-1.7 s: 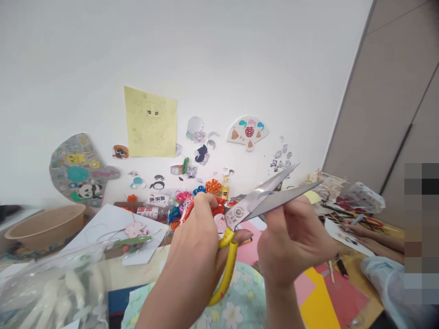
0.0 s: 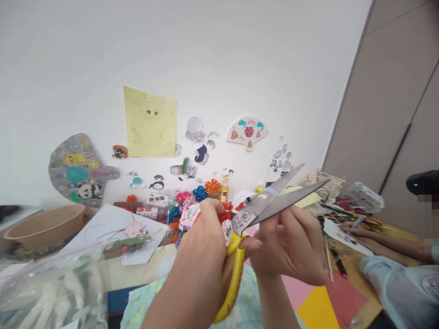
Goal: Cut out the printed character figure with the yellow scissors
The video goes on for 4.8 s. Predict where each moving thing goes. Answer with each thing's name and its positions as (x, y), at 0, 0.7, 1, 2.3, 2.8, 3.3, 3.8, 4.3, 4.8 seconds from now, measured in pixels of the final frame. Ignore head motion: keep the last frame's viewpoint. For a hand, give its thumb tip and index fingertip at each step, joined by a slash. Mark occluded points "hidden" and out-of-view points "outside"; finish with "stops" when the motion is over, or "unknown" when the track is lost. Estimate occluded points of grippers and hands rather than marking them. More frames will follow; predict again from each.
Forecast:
scissors with yellow and red handles: (244, 218) (238, 217) (229, 207) (191, 194) (191, 193) (204, 202) (214, 206) stops
printed green character paper cutout: (276, 196) (273, 197) (262, 192) (218, 229) (216, 222) (237, 208) (235, 211) (234, 211) (240, 207)
left hand: (243, 230)/(226, 216) (241, 229)/(217, 221) (228, 216)/(205, 214) (211, 199)/(188, 195) (209, 198)/(188, 193) (207, 216)/(190, 195) (210, 222)/(198, 202) (216, 219)/(199, 203) (218, 218)/(200, 201)
right hand: (263, 209)/(262, 213) (278, 200)/(267, 202) (261, 191)/(255, 195) (218, 204)/(220, 211) (211, 208)/(212, 210) (240, 194)/(236, 196) (236, 201)/(235, 203) (233, 202)/(229, 195) (236, 198)/(234, 184)

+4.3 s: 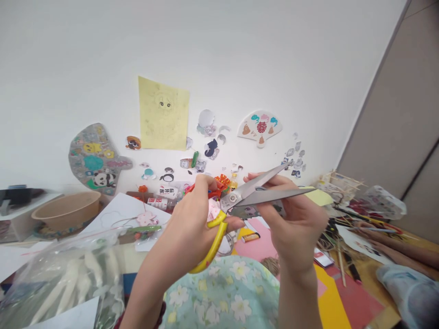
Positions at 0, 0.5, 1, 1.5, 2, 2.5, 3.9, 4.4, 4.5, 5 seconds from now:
scissors with yellow and red handles: (233, 198) (236, 198) (238, 199) (233, 195) (212, 191) (214, 184) (209, 185) (237, 199) (239, 200) (242, 201)
printed green character paper cutout: (258, 205) (266, 201) (270, 201) (265, 202) (253, 218) (249, 211) (284, 178) (301, 181) (302, 182) (307, 187)
left hand: (234, 213)/(217, 195) (237, 211)/(218, 193) (237, 214)/(219, 192) (240, 215)/(218, 190) (239, 194)/(213, 185) (233, 192)/(206, 186) (224, 189)/(204, 182) (237, 213)/(222, 191) (240, 213)/(224, 192) (251, 216)/(225, 192)
right hand: (255, 196)/(255, 188) (259, 192)/(262, 176) (259, 192)/(264, 179) (264, 190)/(264, 195) (242, 207)/(243, 214) (236, 204)/(238, 202) (258, 183)/(262, 186) (267, 184)/(274, 177) (266, 185)/(274, 177) (265, 188)/(275, 180)

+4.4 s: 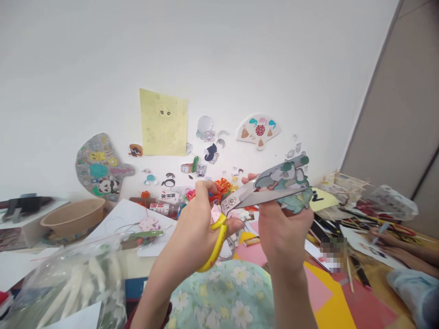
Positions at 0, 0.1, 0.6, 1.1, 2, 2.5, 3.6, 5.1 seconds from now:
scissors with yellow and red handles: (231, 202) (233, 203) (235, 204) (236, 204) (237, 205) (237, 205) (199, 191) (195, 187)
printed green character paper cutout: (287, 184) (288, 185) (292, 189) (294, 191) (292, 191) (293, 191) (255, 194) (259, 184)
left hand: (231, 216)/(216, 195) (233, 216)/(218, 196) (243, 219)/(219, 196) (248, 219)/(222, 199) (247, 218)/(220, 198) (244, 220)/(221, 200) (232, 199)/(200, 191) (219, 192)/(194, 189)
right hand: (256, 187)/(262, 180) (255, 188)/(262, 180) (254, 191)/(262, 183) (256, 190)/(271, 179) (256, 190)/(270, 181) (256, 189)/(269, 183) (235, 208)/(238, 198) (239, 199)/(243, 196)

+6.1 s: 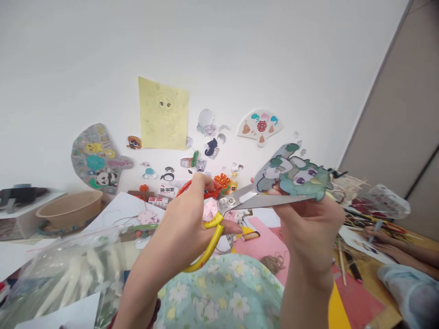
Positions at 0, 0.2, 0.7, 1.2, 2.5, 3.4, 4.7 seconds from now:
printed green character paper cutout: (295, 177) (293, 178) (297, 178) (300, 177) (301, 174) (307, 175) (309, 177)
right hand: (267, 194)/(276, 189) (267, 194)/(277, 190) (265, 194)/(273, 191) (267, 194)/(275, 189) (268, 192)/(275, 185) (272, 186)/(279, 175) (275, 186)/(283, 171)

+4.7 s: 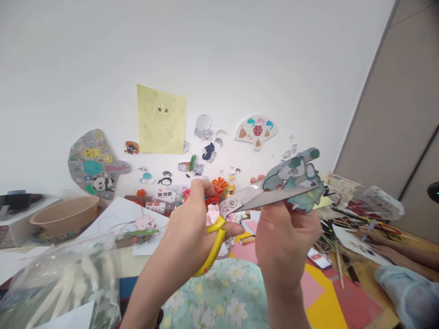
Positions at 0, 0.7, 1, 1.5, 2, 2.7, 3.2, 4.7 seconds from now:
scissors with yellow and red handles: (232, 204) (234, 203) (234, 203) (234, 203) (235, 203) (218, 201) (196, 189) (194, 188)
printed green character paper cutout: (295, 181) (297, 183) (297, 183) (298, 183) (297, 183) (292, 174) (243, 183) (241, 180)
left hand: (224, 222)/(211, 199) (232, 216)/(215, 199) (233, 216)/(215, 199) (232, 215)/(216, 199) (234, 215)/(215, 200) (225, 218)/(208, 199) (224, 196)/(193, 186) (222, 194)/(191, 186)
right hand: (265, 190)/(272, 176) (263, 190)/(271, 181) (263, 189)/(271, 179) (264, 190)/(273, 178) (265, 189)/(273, 180) (271, 186)/(272, 180) (232, 203)/(228, 195) (228, 206)/(227, 200)

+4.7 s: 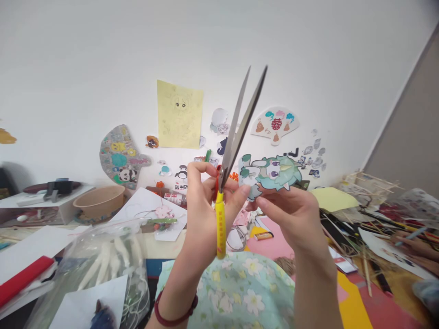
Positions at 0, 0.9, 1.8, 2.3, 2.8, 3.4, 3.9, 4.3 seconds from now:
scissors with yellow and red handles: (223, 180) (226, 179) (214, 176) (214, 175) (221, 177) (223, 177) (221, 177) (226, 182)
printed green character paper cutout: (272, 174) (273, 175) (262, 170) (262, 171) (268, 175) (269, 177) (269, 177) (271, 170)
left hand: (251, 186)/(219, 178) (251, 187)/(220, 178) (241, 184)/(208, 177) (242, 185)/(210, 175) (244, 187)/(214, 178) (245, 189)/(218, 178) (244, 188)/(215, 178) (247, 185)/(213, 180)
right hand: (255, 200)/(254, 194) (252, 202)/(257, 201) (255, 204)/(257, 204) (252, 205)/(259, 204) (252, 205)/(260, 206) (252, 207)/(259, 207) (253, 204)/(253, 200) (239, 210)/(243, 219)

